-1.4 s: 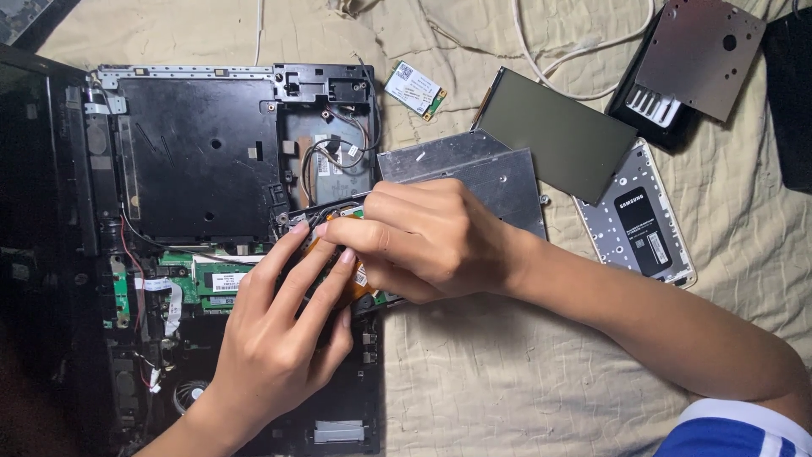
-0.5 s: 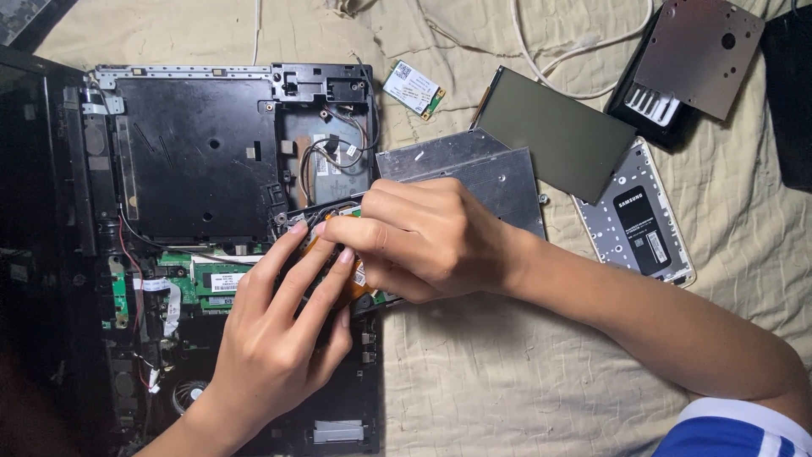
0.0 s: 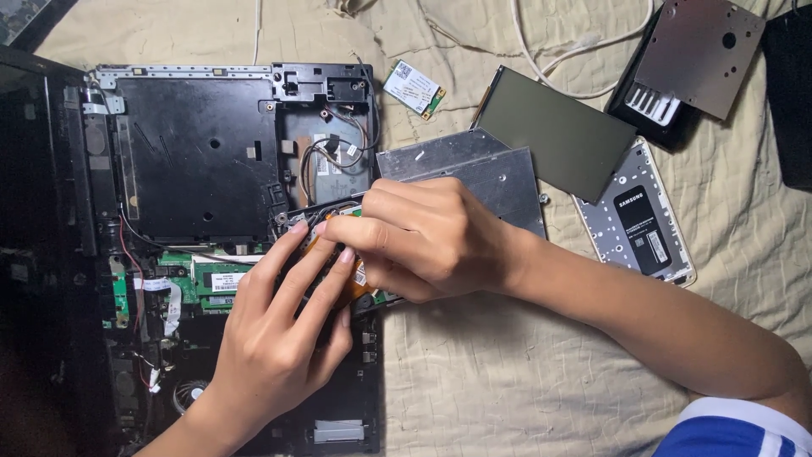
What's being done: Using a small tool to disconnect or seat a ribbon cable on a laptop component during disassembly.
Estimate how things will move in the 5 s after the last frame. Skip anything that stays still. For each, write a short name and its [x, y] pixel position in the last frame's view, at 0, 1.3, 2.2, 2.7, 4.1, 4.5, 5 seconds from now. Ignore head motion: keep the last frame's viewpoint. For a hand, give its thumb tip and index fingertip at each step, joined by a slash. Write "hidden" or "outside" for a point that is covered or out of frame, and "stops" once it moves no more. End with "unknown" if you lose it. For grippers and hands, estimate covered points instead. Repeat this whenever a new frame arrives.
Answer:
right hand: [362, 258]/[330, 226] [352, 269]/[332, 240] [362, 265]/[327, 235] [361, 265]/[320, 239] [356, 250]/[325, 232] [356, 252]/[329, 231] [357, 263]/[312, 223]

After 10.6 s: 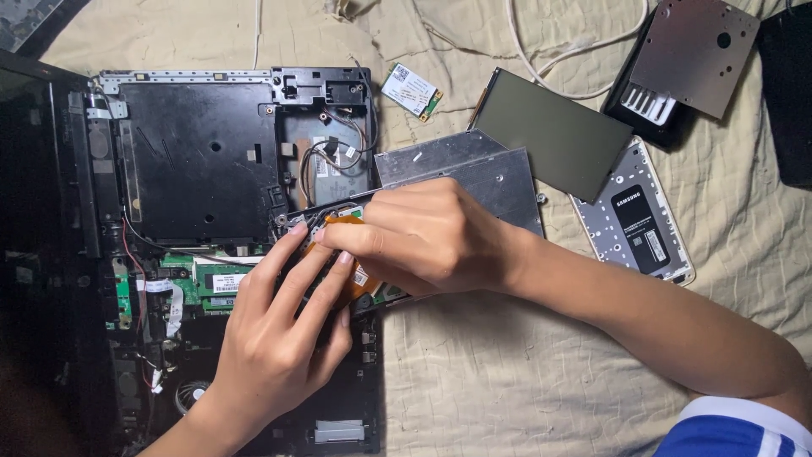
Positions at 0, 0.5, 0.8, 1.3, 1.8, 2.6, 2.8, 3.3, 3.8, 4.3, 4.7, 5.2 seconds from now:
right hand: [351, 247]/[328, 235] [353, 247]/[328, 234] [352, 245]/[329, 233] [354, 244]/[327, 235] [352, 243]/[329, 232] [355, 247]/[325, 234] [354, 251]/[329, 235] [354, 247]/[329, 235] [353, 249]/[330, 234] [359, 257]/[327, 238] [344, 245]/[334, 227] [355, 266]/[320, 244]

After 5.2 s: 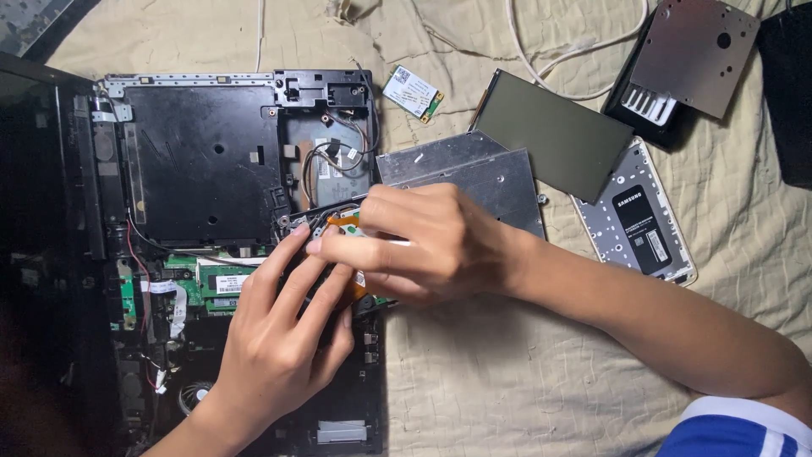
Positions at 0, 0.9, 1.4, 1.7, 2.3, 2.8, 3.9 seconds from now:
right hand: [356, 266]/[321, 245] [352, 264]/[324, 247] [354, 262]/[323, 238] [356, 263]/[328, 240] [359, 254]/[332, 236] [356, 260]/[335, 235] [355, 261]/[320, 232]

